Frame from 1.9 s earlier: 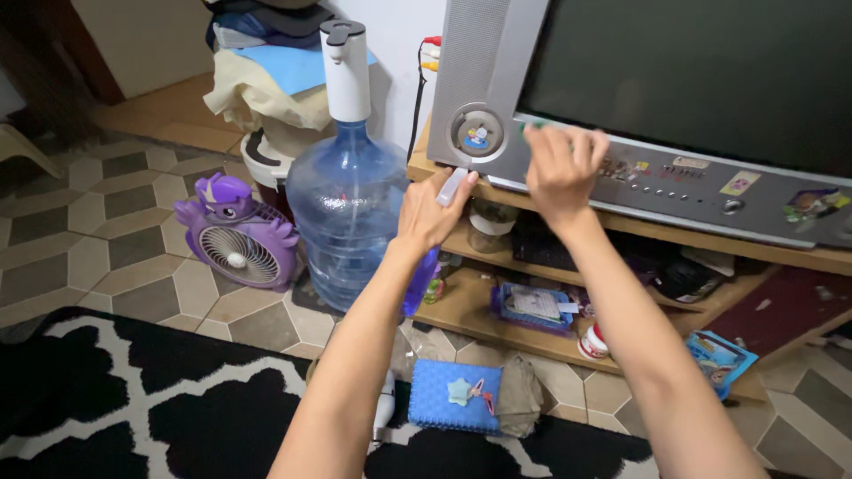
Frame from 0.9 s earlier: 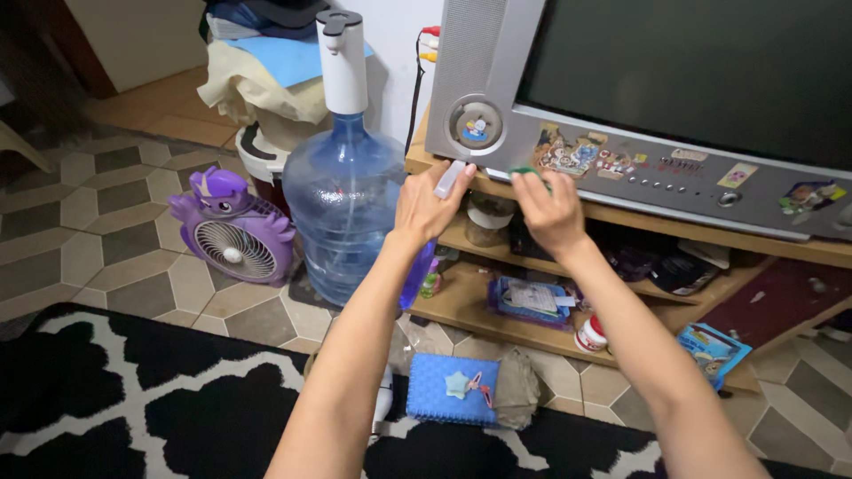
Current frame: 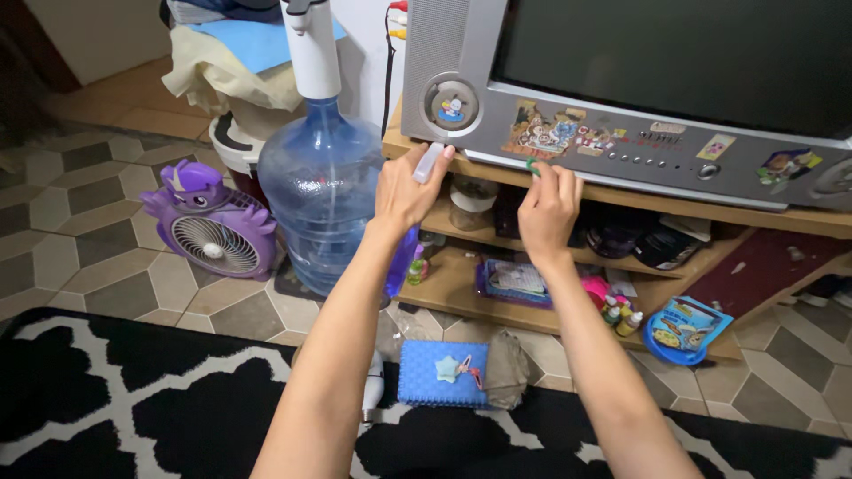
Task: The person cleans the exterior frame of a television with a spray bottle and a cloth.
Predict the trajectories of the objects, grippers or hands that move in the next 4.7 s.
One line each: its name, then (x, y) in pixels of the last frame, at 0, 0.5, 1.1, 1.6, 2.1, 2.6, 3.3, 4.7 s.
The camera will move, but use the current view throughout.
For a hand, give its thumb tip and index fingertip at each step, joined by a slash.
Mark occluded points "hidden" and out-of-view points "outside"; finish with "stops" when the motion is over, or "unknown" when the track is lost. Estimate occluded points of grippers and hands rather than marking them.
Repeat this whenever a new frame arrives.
purple spray bottle with white trigger: (405, 242) (402, 244) (402, 243) (403, 244) (402, 246) (405, 246) (403, 246) (428, 251)
green scouring cloth: (537, 166) (514, 110) (497, 95) (499, 93) (498, 119) (507, 114) (519, 107) (478, 155)
left hand: (450, 150)/(434, 158) (448, 154)/(433, 152) (449, 153)/(428, 148) (448, 153)/(432, 153) (447, 153)/(432, 159) (448, 154)/(433, 161) (445, 155)/(433, 162) (433, 154)/(433, 171)
right hand: (536, 177)/(533, 164) (511, 129)/(506, 111) (500, 119)/(492, 98) (499, 120)/(493, 95) (503, 140)/(491, 117) (508, 138)/(495, 113) (524, 125)/(513, 104) (482, 159)/(482, 151)

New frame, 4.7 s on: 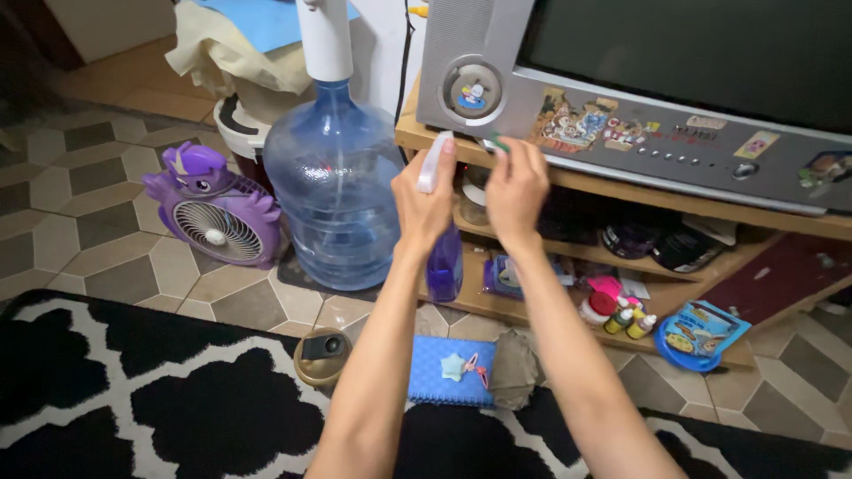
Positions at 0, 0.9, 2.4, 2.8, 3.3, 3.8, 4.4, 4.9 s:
purple spray bottle with white trigger: (443, 243) (431, 251) (427, 250) (429, 250) (426, 245) stops
green scouring cloth: (497, 144) (536, 135) (537, 147) (485, 131) (470, 145) (486, 108) (487, 147) (512, 162)
left hand: (450, 142)/(449, 160) (442, 146)/(437, 174) (439, 141)/(436, 171) (436, 139)/(438, 169) (429, 136)/(434, 164) (426, 139)/(433, 159) (417, 128)/(427, 146) (419, 131)/(428, 154)
right hand: (500, 148)/(501, 139) (532, 130)/(536, 119) (530, 148)/(527, 138) (485, 136)/(485, 127) (467, 144)/(467, 135) (472, 100)/(472, 89) (509, 164)/(489, 139) (511, 157)/(513, 153)

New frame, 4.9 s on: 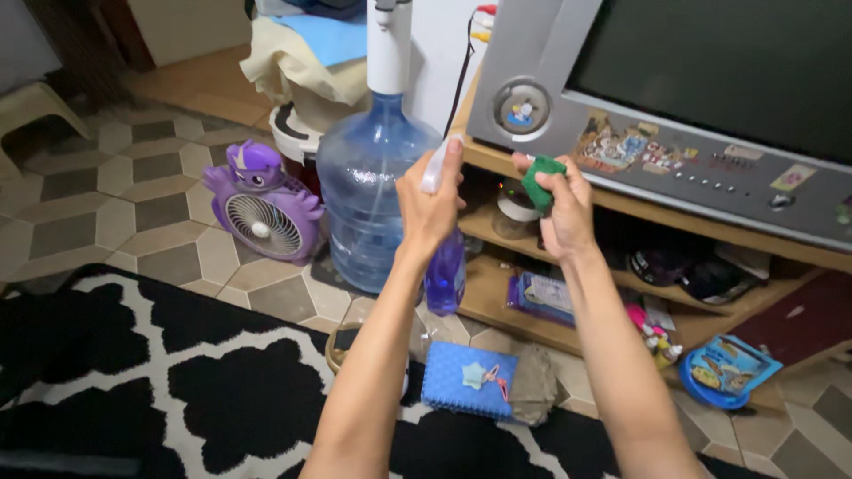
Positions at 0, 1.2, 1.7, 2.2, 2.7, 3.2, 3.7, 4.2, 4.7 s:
purple spray bottle with white trigger: (446, 253) (448, 258) (448, 253) (445, 256) (442, 255) (443, 255) (441, 254) (435, 240) (450, 201)
green scouring cloth: (541, 180) (532, 182) (501, 184) (502, 143) (492, 156) (492, 157) (492, 155) outside outside
left hand: (456, 142)/(462, 165) (474, 151)/(481, 177) (469, 141)/(476, 165) (460, 143)/(471, 162) (457, 141)/(475, 169) (454, 142)/(471, 173) (450, 141)/(469, 168) (425, 137)/(450, 157) (443, 84)/(465, 117)
right hand: (540, 174)/(542, 171) (527, 169)/(526, 166) (497, 186)/(503, 178) (507, 135)/(494, 139) (504, 140)/(487, 150) (505, 142)/(486, 150) (504, 142)/(486, 145) outside outside

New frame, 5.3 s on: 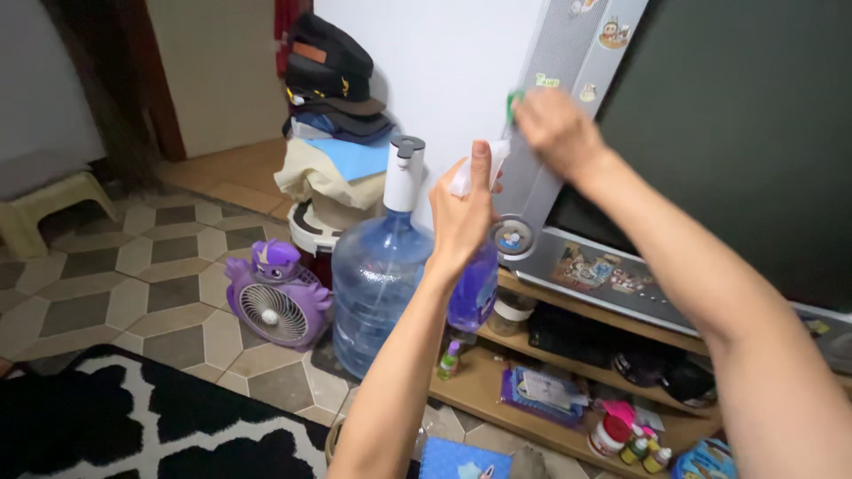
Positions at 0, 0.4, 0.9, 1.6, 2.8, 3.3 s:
green scouring cloth: (514, 106) (512, 103) (530, 7) (544, 4) (526, 33) (532, 50)
left hand: (480, 145)/(497, 184) (484, 136)/(502, 175) (485, 127)/(503, 166) (490, 126)/(510, 165) stops
right hand: (525, 111)/(518, 99) (531, 107)/(520, 98) (550, 29)/(536, 15) (563, 27)/(551, 21) (540, 48)/(531, 41) (548, 64)/(534, 52)

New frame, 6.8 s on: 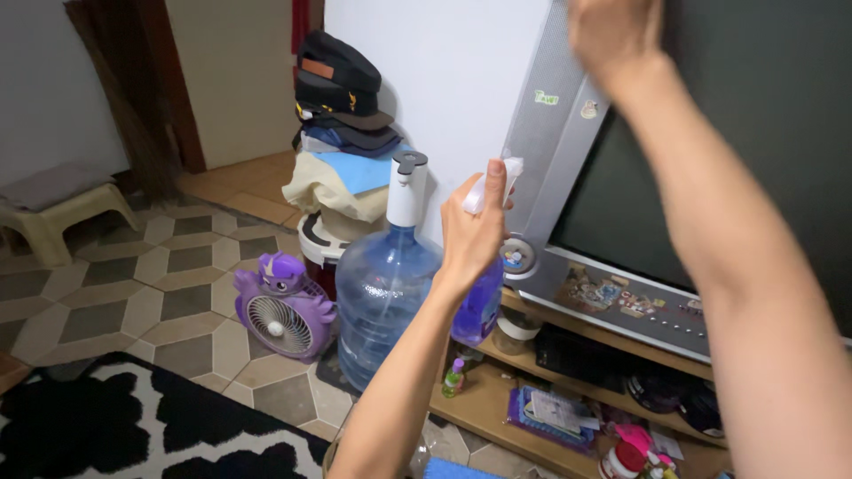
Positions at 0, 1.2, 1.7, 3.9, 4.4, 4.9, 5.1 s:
purple spray bottle with white trigger: (482, 283) (476, 293) (476, 292) (479, 292) (475, 296) stops
green scouring cloth: hidden (565, 48) (562, 25) hidden hidden hidden (533, 83)
left hand: (496, 163)/(511, 196) (488, 174)/(502, 209) (488, 173)/(503, 207) (497, 169)/(507, 205) (491, 174)/(504, 206) (484, 178)/(500, 211) (479, 183)/(492, 219)

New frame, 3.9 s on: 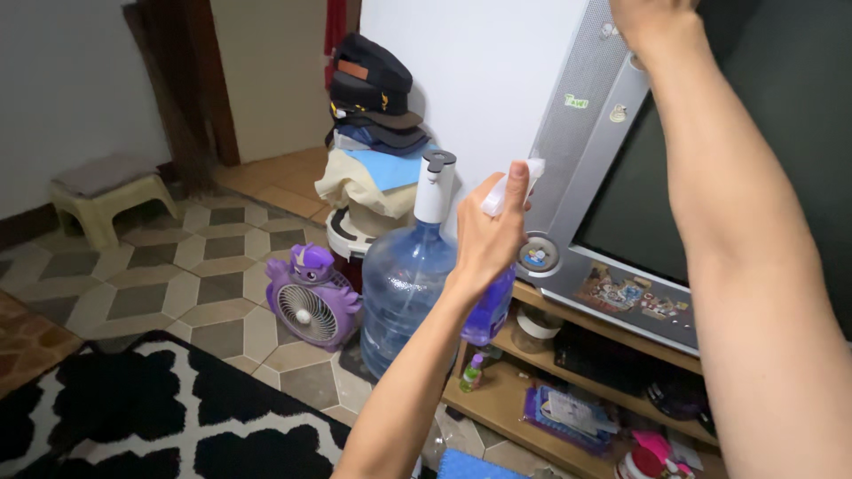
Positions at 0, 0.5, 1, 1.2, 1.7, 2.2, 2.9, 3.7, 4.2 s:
purple spray bottle with white trigger: (494, 286) (489, 289) (487, 291) (484, 293) (477, 320) (478, 321) (480, 359) stops
green scouring cloth: hidden hidden hidden (560, 80) (546, 129) (521, 171) (516, 268) (564, 153) (575, 172)
left hand: (518, 165)/(527, 201) (511, 170)/(523, 203) (505, 173)/(519, 207) (499, 178)/(511, 215) (485, 202)/(501, 227) (485, 208)/(498, 235) (480, 254)/(496, 275) (481, 262)/(495, 285) (488, 264)/(505, 286)

